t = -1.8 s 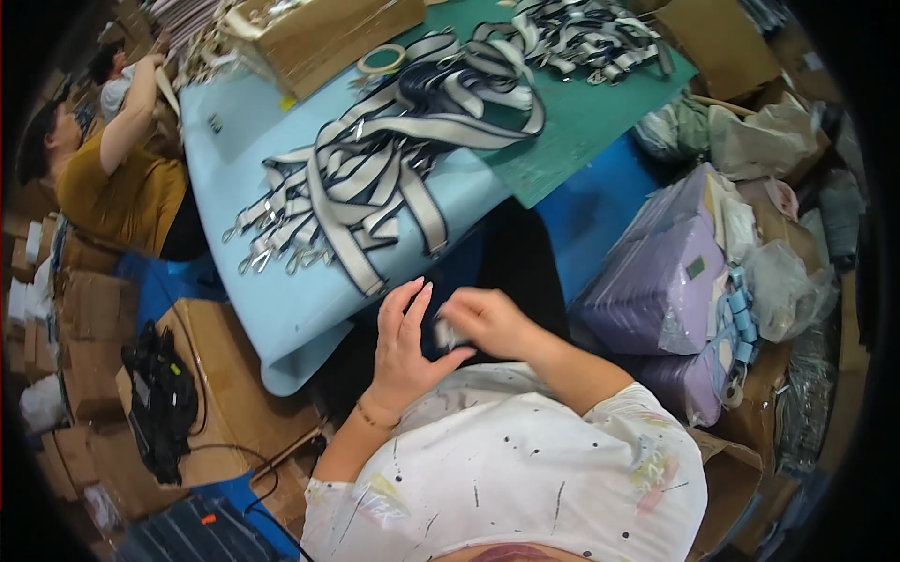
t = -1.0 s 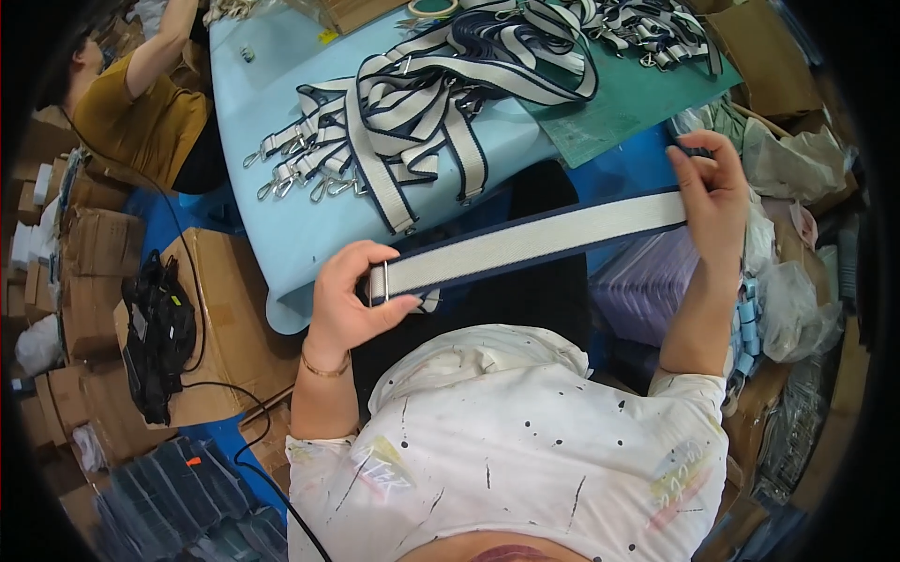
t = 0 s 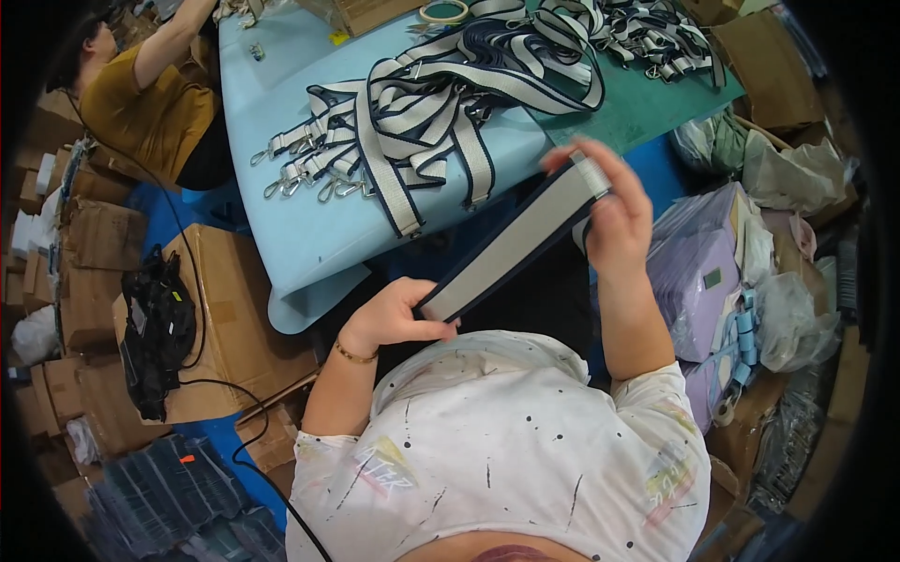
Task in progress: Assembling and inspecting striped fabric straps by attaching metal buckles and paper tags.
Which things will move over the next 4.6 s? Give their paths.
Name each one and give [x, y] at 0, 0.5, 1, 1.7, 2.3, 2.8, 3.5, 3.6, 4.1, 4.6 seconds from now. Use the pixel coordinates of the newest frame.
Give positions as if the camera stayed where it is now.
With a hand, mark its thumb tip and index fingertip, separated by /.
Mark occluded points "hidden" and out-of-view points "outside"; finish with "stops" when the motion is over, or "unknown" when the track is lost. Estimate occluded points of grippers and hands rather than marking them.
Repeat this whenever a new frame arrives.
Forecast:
navy-edged white strap with metal buckle: [513, 244] [470, 297] [477, 293] [462, 318] [489, 242] [452, 242] [464, 298] [477, 285] [462, 290] [488, 276]
left hand: [451, 334]/[454, 320] [405, 366]/[427, 351] [395, 343]/[426, 321] [420, 349]/[441, 337] [288, 309]/[324, 290] [376, 300]/[398, 270] [413, 347]/[418, 302] [432, 339]/[425, 287] [460, 302]/[454, 265] [461, 303]/[469, 254]
right hand: [594, 203]/[573, 143] [508, 244]/[497, 164] [417, 368]/[385, 319] [486, 324]/[463, 302] [598, 239]/[592, 214] [566, 264]/[558, 220] [495, 277]/[484, 241] [490, 282]/[477, 246] [455, 318]/[457, 257] [479, 303]/[482, 244]

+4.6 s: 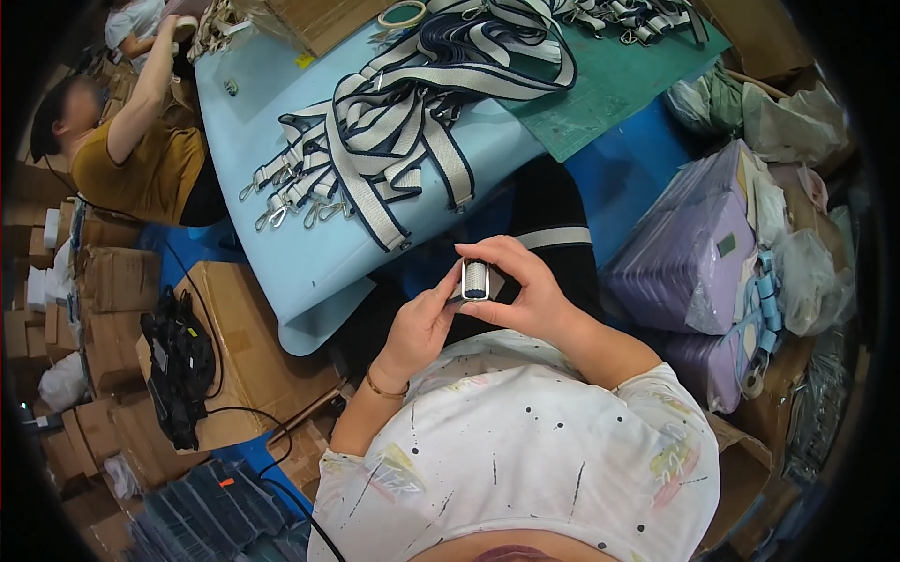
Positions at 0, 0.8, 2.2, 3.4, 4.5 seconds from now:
navy-edged white strap with metal buckle: [477, 281] [499, 233] [446, 329] [531, 283] [462, 274]
left hand: [456, 310]/[455, 260] [480, 282]/[480, 259] [440, 350]/[459, 340] [448, 359]/[453, 350] [349, 337]/[367, 323]
right hand: [469, 310]/[462, 250] [517, 294]/[476, 148] [454, 359]/[416, 309] [466, 337]/[454, 323] [591, 225]/[576, 204]

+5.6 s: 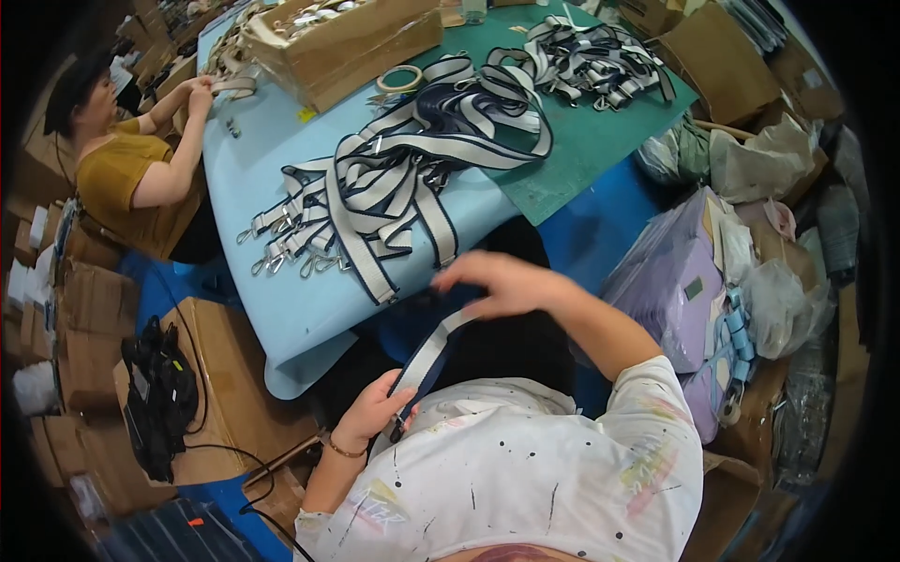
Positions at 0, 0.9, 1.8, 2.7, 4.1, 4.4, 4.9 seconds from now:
navy-edged white strap with metal buckle: [429, 354] [457, 360] [458, 353] [447, 359] [438, 336] [438, 340] [444, 344]
white paper tag strip: hidden hidden hidden [528, 164] [405, 337] [412, 342] [455, 378]
pile of navy-edged white straps: [405, 171] [411, 150] [396, 167] stops
left hand: [415, 390]/[420, 386] [438, 399]/[445, 392] [438, 392]/[445, 384] [434, 390]/[440, 384] [424, 353]/[418, 340] [423, 358]/[416, 342] [417, 359]/[424, 348]
right hand: [467, 306]/[442, 281] [525, 92]/[529, 81] [523, 124]/[524, 126] [564, 190]/[556, 189] [457, 352]/[444, 345] [462, 360]/[448, 351] [467, 397]/[452, 365]

